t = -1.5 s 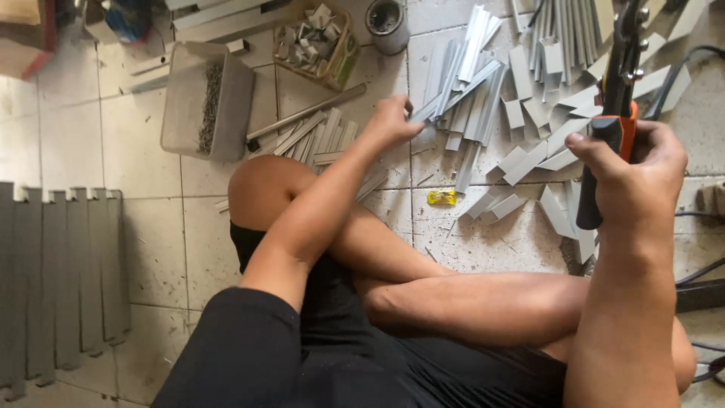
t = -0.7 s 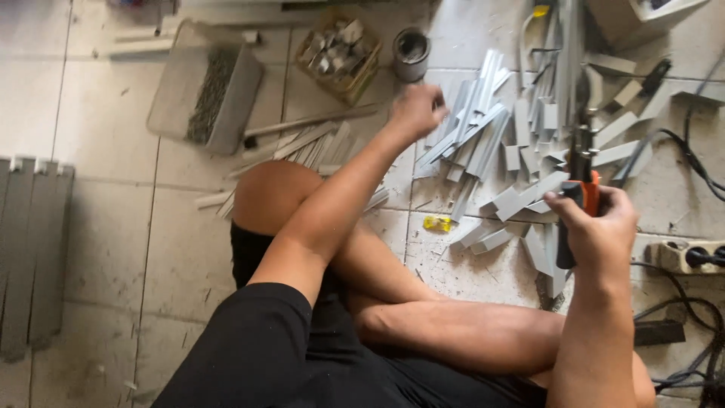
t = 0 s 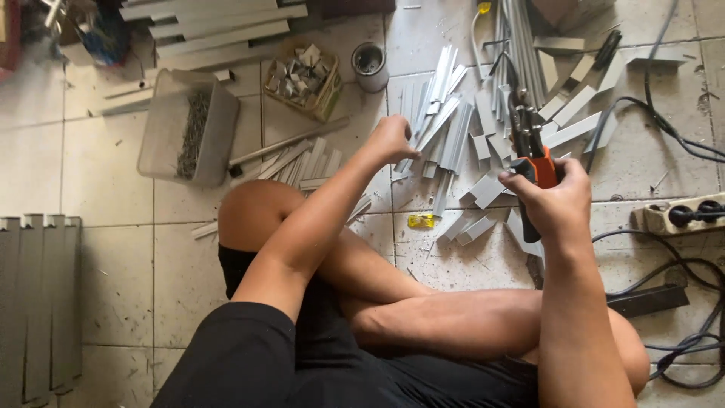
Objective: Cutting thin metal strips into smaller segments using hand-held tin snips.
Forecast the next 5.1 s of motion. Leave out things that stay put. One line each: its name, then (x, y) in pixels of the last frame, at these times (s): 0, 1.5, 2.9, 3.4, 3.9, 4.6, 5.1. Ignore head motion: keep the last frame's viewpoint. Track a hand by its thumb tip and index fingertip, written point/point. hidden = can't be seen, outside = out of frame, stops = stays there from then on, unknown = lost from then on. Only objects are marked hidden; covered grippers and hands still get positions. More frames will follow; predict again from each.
orange-handled tin snips: (529, 153) (456, 166) (541, 143) (558, 141) (475, 165) (464, 167) (469, 164)
short aluminium strip: (428, 134) (374, 154) hidden hidden hidden hidden hidden
long aluminium strip: hidden hidden (431, 137) (424, 116) (399, 147) (389, 157) (384, 154)
left hand: (425, 156)/(410, 140) (378, 184)/(379, 160) (432, 123)/(411, 109) (411, 132)/(408, 123) (381, 180)/(390, 160) (369, 195)/(389, 181) (365, 195)/(379, 167)
right hand: (503, 173)/(537, 167) (460, 194)/(485, 162) (524, 187)/(542, 177) (535, 183)/(552, 177) (468, 213)/(498, 179) (457, 208)/(499, 174) (461, 203)/(476, 194)

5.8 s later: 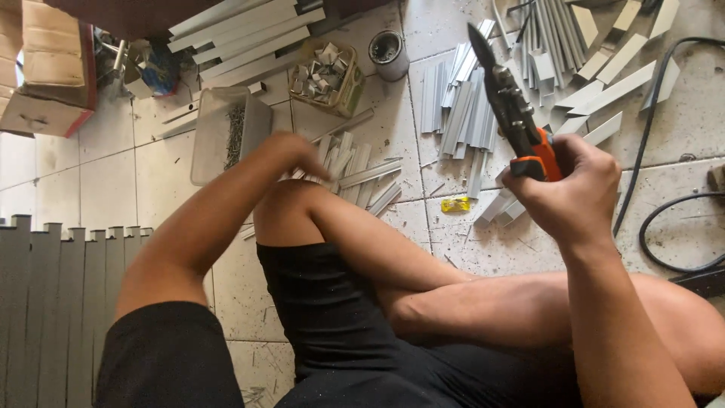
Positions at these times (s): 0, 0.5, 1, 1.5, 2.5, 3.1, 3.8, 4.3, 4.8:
orange-handled tin snips: (513, 113) (558, 92) (521, 117) (473, 150) (512, 130) (522, 113) (531, 111) (514, 130) (471, 159)
short aluminium strip: hidden (429, 98) (429, 110) (386, 161) (366, 134) hidden hidden hidden hidden
short aluminium strip: hidden hidden hidden hidden hidden hidden (431, 100) (395, 134) (395, 172)
left hand: (340, 177)/(312, 161) (437, 107)/(421, 103) (430, 124)/(431, 117) (384, 178)/(388, 165) (360, 157)/(362, 140) (411, 132)/(397, 130) (427, 117)/(425, 116) (399, 164)/(393, 132) (391, 189)/(395, 182)
right hand: (507, 170)/(529, 157) (534, 149)/(549, 139) (527, 166)/(555, 128) (482, 186)/(517, 146) (510, 171)/(530, 160) (526, 167)/(556, 133) (535, 160)/(558, 134) (508, 186)/(547, 136) (484, 199)/(521, 155)

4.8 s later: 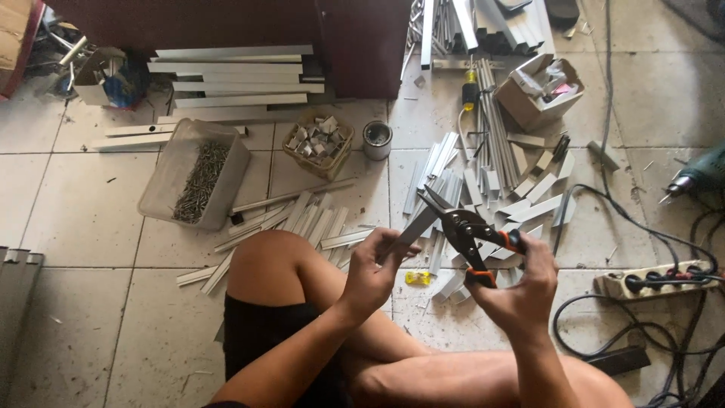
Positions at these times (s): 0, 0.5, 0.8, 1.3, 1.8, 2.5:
orange-handled tin snips: (467, 232) (476, 240) (471, 239) (470, 239) (468, 239) (505, 221)
short aluminium strip: (411, 231) (402, 233) (400, 230) (400, 229) (399, 230) (375, 201)
left hand: (407, 246)/(409, 240) (400, 247)/(403, 244) (397, 246)/(399, 244) (395, 246)/(397, 242) (395, 245)/(397, 241) (357, 215)/(361, 211)
right hand: (475, 267)/(508, 237) (477, 264)/(516, 239) (476, 266)/(513, 238) (479, 270)/(509, 233) (477, 270)/(507, 233) (496, 249)/(512, 239)

